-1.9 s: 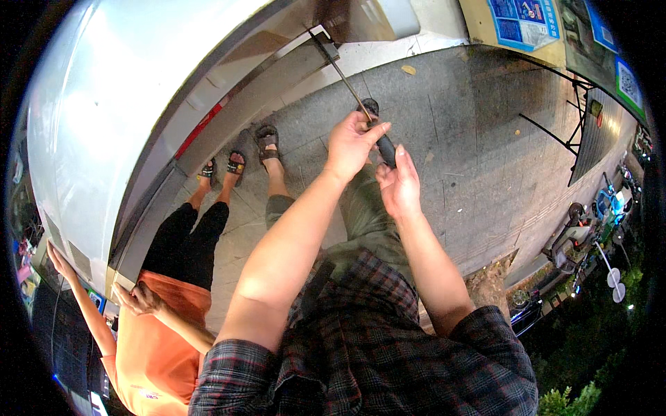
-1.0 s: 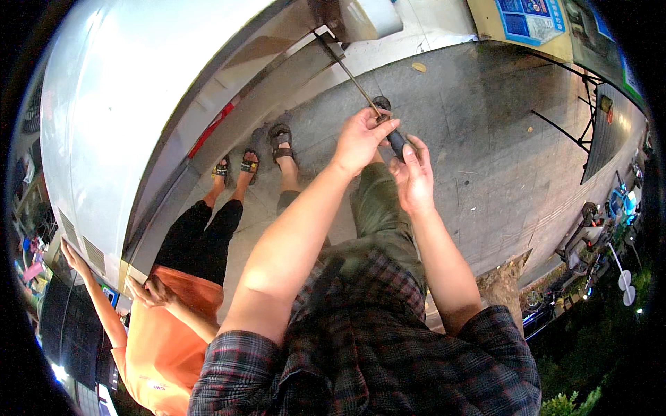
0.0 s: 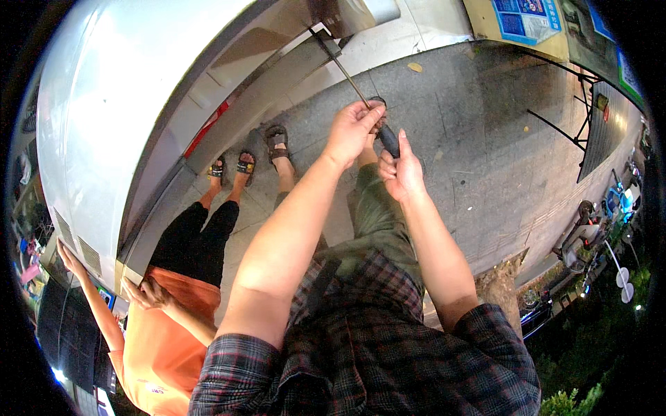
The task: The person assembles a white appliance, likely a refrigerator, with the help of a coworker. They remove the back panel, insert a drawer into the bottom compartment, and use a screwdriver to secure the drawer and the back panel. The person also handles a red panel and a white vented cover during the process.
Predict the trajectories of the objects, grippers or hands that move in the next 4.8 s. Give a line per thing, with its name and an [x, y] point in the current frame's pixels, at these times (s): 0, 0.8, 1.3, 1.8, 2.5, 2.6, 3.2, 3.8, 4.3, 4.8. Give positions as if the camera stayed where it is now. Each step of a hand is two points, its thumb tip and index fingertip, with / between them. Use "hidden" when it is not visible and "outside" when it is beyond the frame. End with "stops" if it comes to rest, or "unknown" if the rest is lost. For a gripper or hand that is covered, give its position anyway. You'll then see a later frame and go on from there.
long screwdriver with black and red handle: [366, 104] [365, 101] [365, 101] [365, 100] [368, 100] [367, 93] [363, 97] [361, 101] [421, 205] [627, 226]
left hand: [383, 111]/[385, 110] [375, 102]/[381, 108] [370, 98]/[377, 108] [372, 97]/[377, 107] [372, 95]/[373, 107] [372, 94]/[373, 106] [366, 90]/[369, 103] [323, 179]/[309, 177] [299, 189]/[290, 183] [280, 207]/[271, 202]
right hand: [402, 134]/[390, 144] [407, 134]/[391, 136] [402, 135]/[387, 142] [404, 134]/[388, 139] [400, 140]/[389, 138] [401, 140]/[389, 138] [402, 139]/[390, 129] [396, 138]/[385, 133] [428, 198]/[422, 192] [612, 244]/[613, 223]

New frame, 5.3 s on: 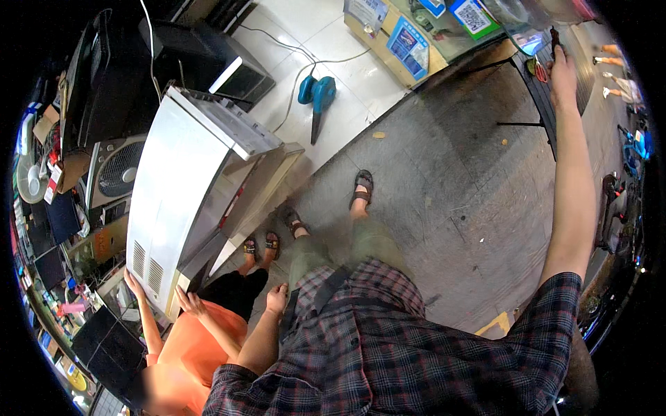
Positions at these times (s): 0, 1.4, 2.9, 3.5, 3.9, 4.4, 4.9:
large white appliance with vents: [187, 187] [189, 182] [213, 199] stops
cream appliance door: [255, 203] hidden hidden hidden [270, 199] [274, 203] [278, 230]
left hand: [286, 283]/[287, 286] [167, 127]/[160, 121] [151, 184]/[142, 175] [261, 250]/[263, 248] [255, 236]/[251, 233] [258, 237]/[257, 237] [274, 287]/[284, 273]
right hand: [559, 47]/[557, 46] [210, 78]/[216, 75] [273, 93]/[277, 104] [323, 167]/[328, 153] [309, 169]/[309, 154] [304, 170]/[310, 161] [301, 165]/[323, 161]

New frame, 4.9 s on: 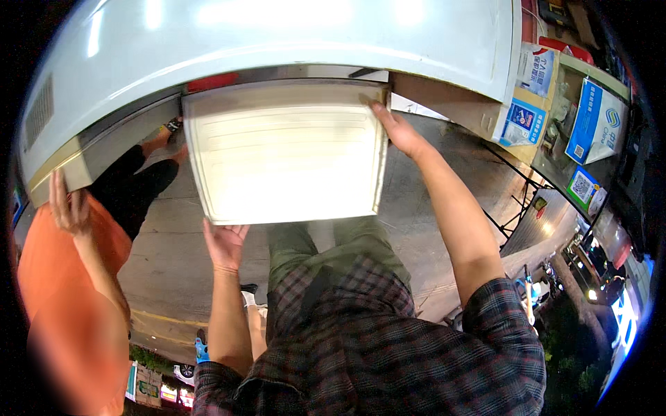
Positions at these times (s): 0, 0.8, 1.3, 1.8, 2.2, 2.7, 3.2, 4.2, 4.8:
large white appliance with vents: [265, 31] [188, 24] [192, 22] [172, 14] [149, 34] [162, 35] [137, 63] [76, 40] [95, 29]
cream appliance door: [289, 156] [277, 138] [276, 104] [274, 102] [267, 111] [282, 119] [234, 200] hidden hidden
left hand: [204, 218]/[224, 202] [130, 201]/[155, 165] [110, 189]/[157, 155] [74, 181]/[133, 147] [77, 146]/[137, 115] [86, 147]/[145, 120] [98, 195]/[147, 167] [79, 141]/[101, 109] [102, 88]/[118, 65]
right hand: [376, 106]/[379, 116] [529, 90]/[488, 63] [516, 83]/[483, 67] outside outside outside outside/[494, 4] unknown

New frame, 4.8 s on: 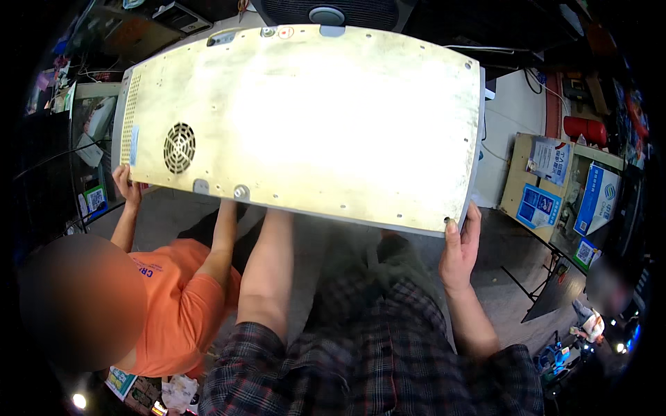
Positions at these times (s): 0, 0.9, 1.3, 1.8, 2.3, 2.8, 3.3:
large white appliance with vents: [291, 125] [318, 129] stops
left hand: [257, 159]/[272, 144] [352, 260]/[353, 247] [407, 236]/[437, 188] [410, 230]/[437, 191] [406, 231]/[432, 197] unknown
right hand: [451, 224]/[461, 199] [452, 216]/[444, 196] [450, 230]/[456, 203] [429, 236]/[452, 205] [443, 233]/[448, 207] [450, 219]/[448, 207] [446, 221]/[447, 209]

